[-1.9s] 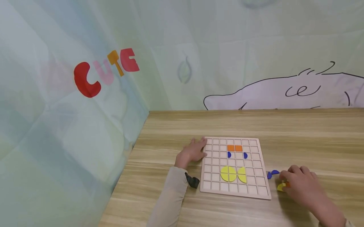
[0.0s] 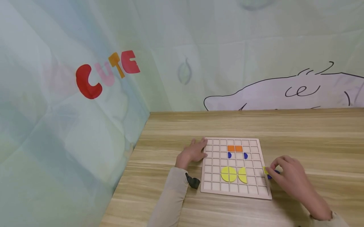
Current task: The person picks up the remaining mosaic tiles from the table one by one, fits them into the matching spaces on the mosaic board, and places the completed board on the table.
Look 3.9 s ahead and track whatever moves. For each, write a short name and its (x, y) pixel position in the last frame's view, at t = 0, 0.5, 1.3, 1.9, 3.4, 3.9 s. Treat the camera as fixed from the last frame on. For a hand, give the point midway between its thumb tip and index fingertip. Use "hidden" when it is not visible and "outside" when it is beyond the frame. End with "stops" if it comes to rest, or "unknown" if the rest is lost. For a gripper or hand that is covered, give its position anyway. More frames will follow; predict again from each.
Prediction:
yellow quarter-circle tile: (266, 171) (253, 171) (249, 172) stops
right hand: (260, 169) (249, 169) (244, 170) (249, 168) (284, 178) (286, 177)

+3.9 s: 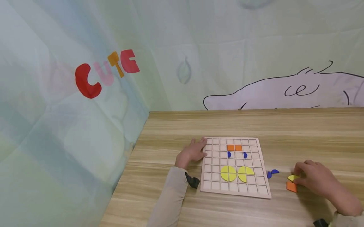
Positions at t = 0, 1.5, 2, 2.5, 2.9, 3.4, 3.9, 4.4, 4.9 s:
yellow quarter-circle tile: (293, 178) (260, 170) (249, 177) (253, 179) (251, 178) stops
right hand: (286, 177) (252, 170) (243, 176) (246, 179) (248, 178) (248, 178) (256, 170) (260, 175) (260, 174)

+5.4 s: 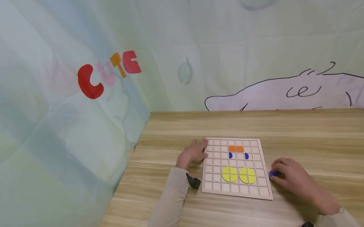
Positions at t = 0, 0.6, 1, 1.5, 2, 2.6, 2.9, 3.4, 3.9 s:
blue semicircle tile: (272, 175) (264, 166) (251, 161) (240, 161) (234, 160) (231, 162) stops
right hand: (262, 175) (254, 167) (243, 162) (232, 163) (226, 162) (225, 163) (224, 163) (239, 157) (265, 165)

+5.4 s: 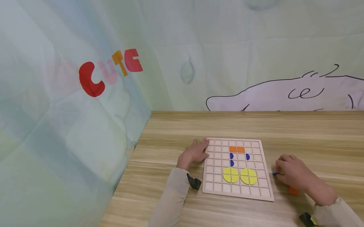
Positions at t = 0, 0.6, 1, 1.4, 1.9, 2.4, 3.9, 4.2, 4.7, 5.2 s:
blue semicircle tile: (276, 174) (264, 162) (253, 161) (249, 163) stops
right hand: (268, 174) (257, 162) (247, 161) (243, 161) (244, 161) (243, 161) (243, 161) (251, 160) (265, 169) (274, 184)

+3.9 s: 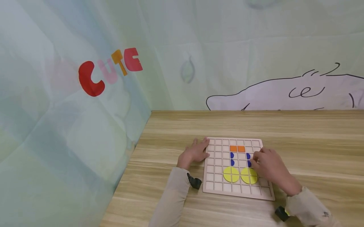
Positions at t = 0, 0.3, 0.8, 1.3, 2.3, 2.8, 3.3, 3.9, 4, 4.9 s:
orange square tile: (294, 189) (294, 189) (294, 189) (294, 189) (294, 188) (294, 187) (277, 163) (255, 148) (253, 149) (249, 149)
right hand: (244, 161) (251, 159) (265, 168) (275, 183) (283, 189) (282, 187) (267, 163) (246, 150) (244, 150) (240, 150)

